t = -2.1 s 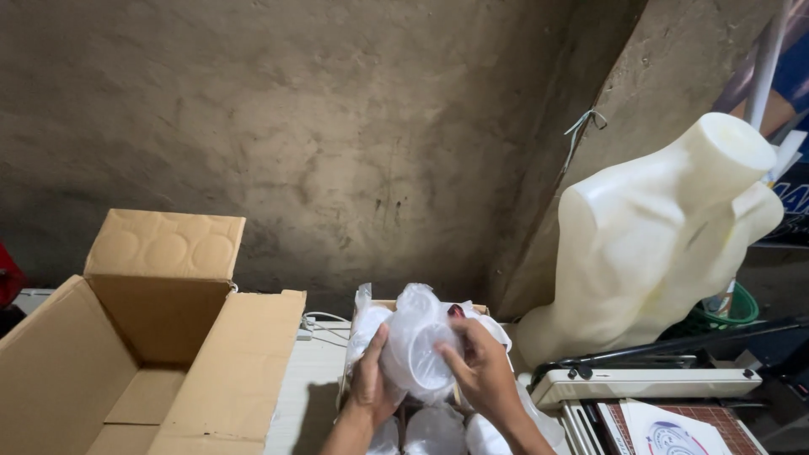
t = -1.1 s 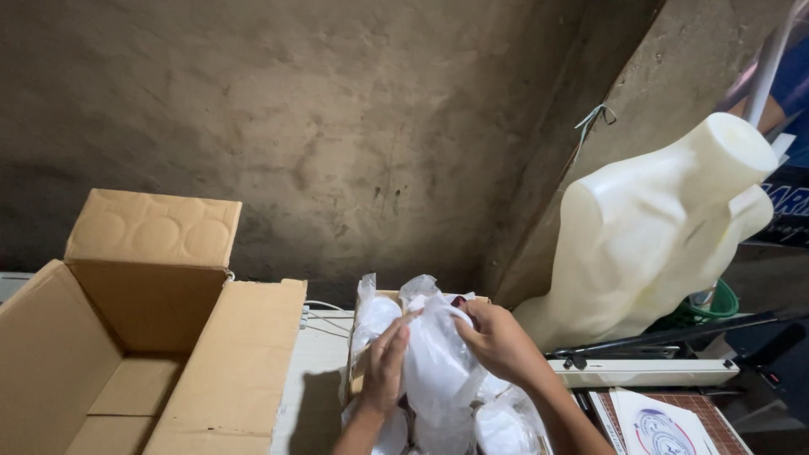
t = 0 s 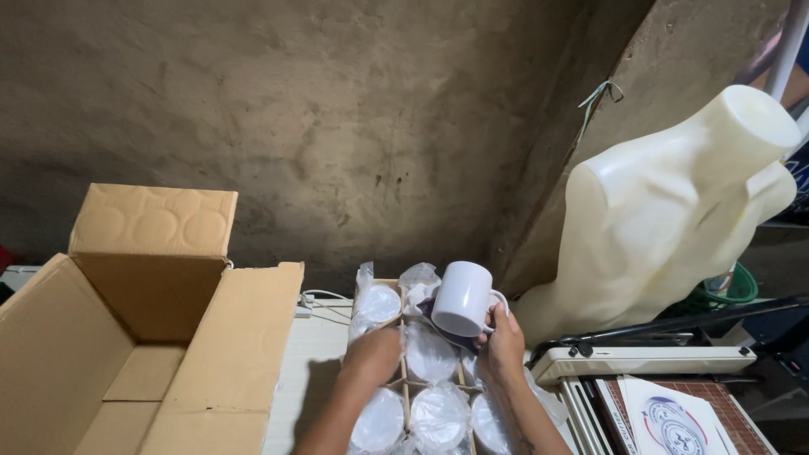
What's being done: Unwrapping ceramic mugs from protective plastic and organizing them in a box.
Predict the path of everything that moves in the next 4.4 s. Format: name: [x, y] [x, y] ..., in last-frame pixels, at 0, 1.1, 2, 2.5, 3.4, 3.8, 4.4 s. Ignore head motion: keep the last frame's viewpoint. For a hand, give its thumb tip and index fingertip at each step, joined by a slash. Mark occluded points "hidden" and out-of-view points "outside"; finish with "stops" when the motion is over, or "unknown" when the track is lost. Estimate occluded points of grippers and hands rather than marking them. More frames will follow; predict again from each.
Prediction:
white ceramic mug: [463, 298] [409, 312] [436, 305] [416, 312] [439, 328] [417, 301] [437, 332]
white and purple cloth: [453, 331] [491, 311] [456, 290] [399, 290] [470, 288] [447, 331] [434, 323]
left hand: [396, 347]/[393, 353] [372, 292]/[398, 284] [431, 324]/[421, 298] [409, 319]/[405, 286] [392, 310]/[420, 291] [382, 309]/[387, 286] [383, 303]/[419, 296]
right hand: [503, 305]/[490, 310] [449, 331]/[461, 302] [479, 309]/[474, 289] [438, 328]/[431, 296] [484, 301]/[462, 282] [455, 337]/[441, 325] [464, 312]/[445, 299]

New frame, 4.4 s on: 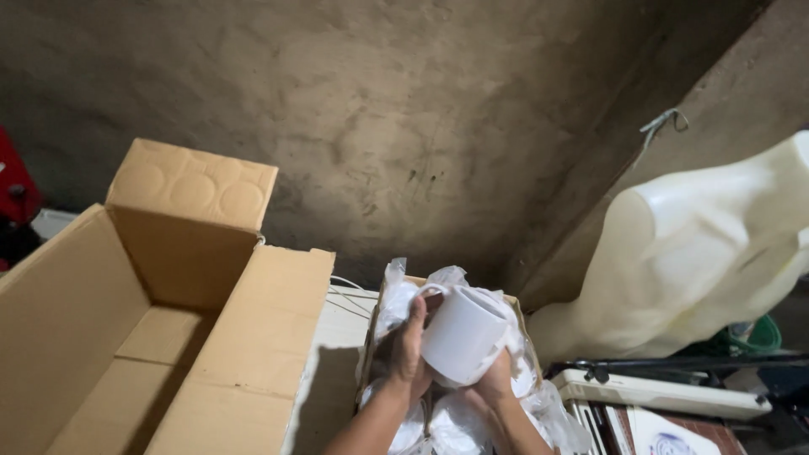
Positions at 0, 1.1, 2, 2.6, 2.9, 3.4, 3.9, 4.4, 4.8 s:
white ceramic mug: [464, 335] [449, 339] [438, 324] [449, 339] [452, 338] [452, 330] [456, 342] [463, 343] [465, 340]
white and purple cloth: [508, 331] [495, 356] [522, 318] [471, 363] [472, 361] [495, 332] [482, 362] hidden hidden
left hand: [414, 299]/[446, 295] [418, 294]/[455, 305] [408, 301]/[447, 299] [427, 308]/[450, 302] [436, 316]/[444, 297] [426, 306]/[438, 291] [438, 315]/[451, 298] [448, 330]/[451, 301] [450, 328]/[452, 299]
right hand: [489, 317]/[469, 301] [509, 324]/[495, 313] [470, 334]/[472, 295] [465, 416]/[462, 374] [465, 409]/[453, 373] [490, 361]/[512, 327] [485, 389]/[475, 366] [462, 392]/[453, 356] [460, 405]/[455, 363]

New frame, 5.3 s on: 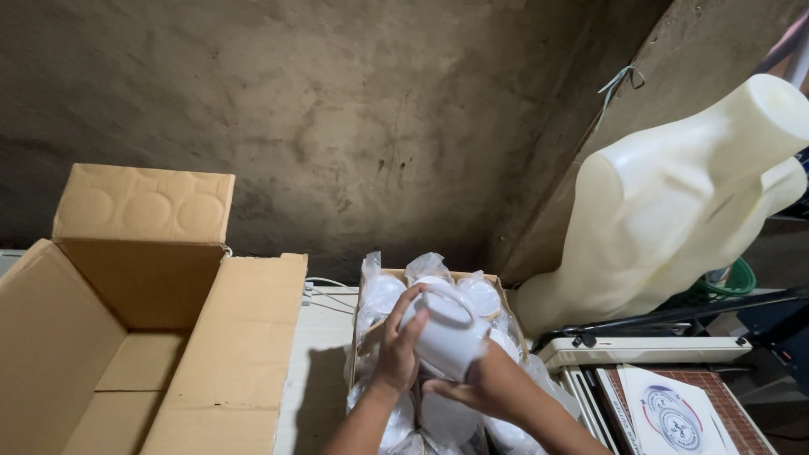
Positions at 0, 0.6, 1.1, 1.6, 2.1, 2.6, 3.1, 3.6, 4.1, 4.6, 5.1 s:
white ceramic mug: [447, 334] [429, 323] [421, 323] [435, 326] [448, 319] [453, 314] [442, 310] [428, 308] [432, 311] [396, 293] [433, 311]
translucent plastic bag: [377, 356] [377, 356] [377, 356] [377, 356] [377, 356] [377, 356] [377, 356] [377, 356] [377, 356] [377, 356] [393, 345]
white and purple cloth: hidden [479, 339] [540, 367] [455, 366] [487, 343] [509, 272] [476, 274] [474, 278] [484, 311] [457, 327] [506, 316]
left hand: [426, 318]/[433, 286] [409, 304]/[417, 281] [378, 294]/[417, 280] [413, 299]/[434, 290] [424, 312]/[428, 288] [429, 313]/[449, 294] [436, 317]/[415, 273] [393, 304]/[428, 289] [388, 301]/[403, 273] [352, 283]/[367, 273] [395, 281]/[408, 274]
right hand: [432, 386]/[437, 319] [436, 367]/[439, 345] [553, 363]/[542, 351] [450, 404]/[460, 364] [448, 362]/[445, 325] [480, 270]/[479, 273] [464, 299]/[465, 263] [459, 301]/[457, 273] [466, 306]/[442, 301] [473, 343]/[474, 318] [461, 282]/[444, 273]

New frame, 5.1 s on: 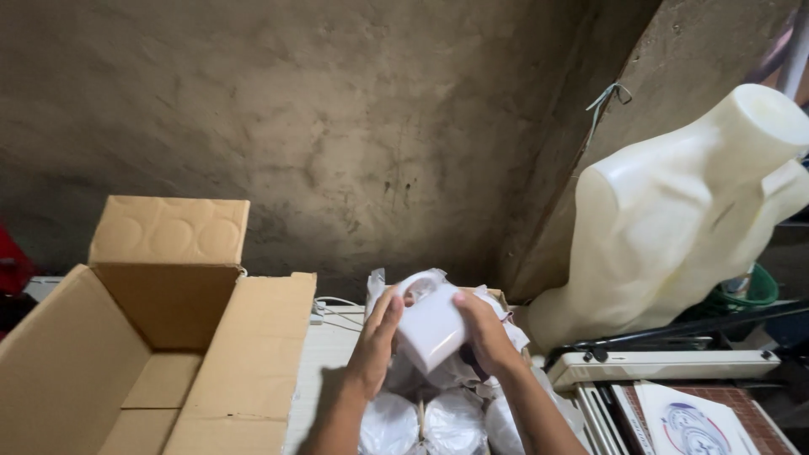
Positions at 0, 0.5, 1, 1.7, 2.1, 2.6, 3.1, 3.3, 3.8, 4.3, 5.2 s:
white ceramic mug: [434, 326] [486, 297] [461, 357] [465, 347] [471, 342] [450, 329] [431, 336] [417, 318] [445, 311] [444, 312] [471, 322]
translucent plastic bag: [395, 355] [410, 349] [437, 301] [425, 292] [421, 310] [407, 289] [390, 301] [379, 276] [347, 292] [392, 312] [397, 310]
left hand: [394, 297]/[409, 290] [398, 324]/[392, 325] [414, 299]/[405, 293] [375, 301]/[362, 294] [379, 306]/[389, 298] [392, 311]/[394, 268] [382, 316]/[412, 303] [400, 330]/[392, 291] [388, 314]/[375, 282] [399, 341]/[404, 296] [401, 346]/[408, 291]
right hand: [460, 297]/[445, 289] [521, 296]/[474, 289] [502, 319]/[461, 283] [502, 320]/[463, 300] [509, 310]/[467, 282] [501, 305]/[461, 291] [469, 328]/[451, 284] [458, 309]/[448, 282] [472, 305]/[453, 298] [469, 309]/[447, 298] [482, 315]/[458, 300]

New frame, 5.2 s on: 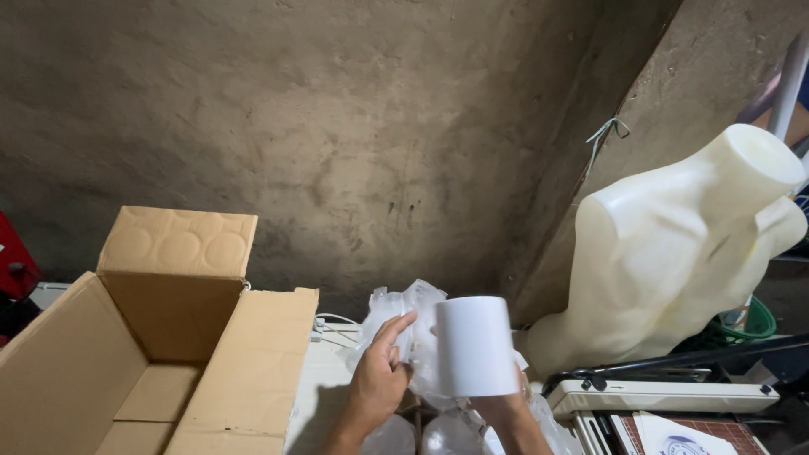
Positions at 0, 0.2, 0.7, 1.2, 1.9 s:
white ceramic mug: [475, 346] [443, 351] [429, 349] [433, 331] [427, 329]
translucent plastic bag: [404, 331] [399, 319] [387, 335] [427, 322] [450, 343]
left hand: [404, 368]/[414, 312] [398, 366]/[408, 312] [396, 361]/[406, 305] [458, 415]/[489, 371] [417, 317]/[406, 289]
right hand: [486, 339]/[463, 324] [478, 335]/[458, 332] [467, 338]/[454, 341] [467, 347]/[456, 346] [461, 342]/[457, 333]

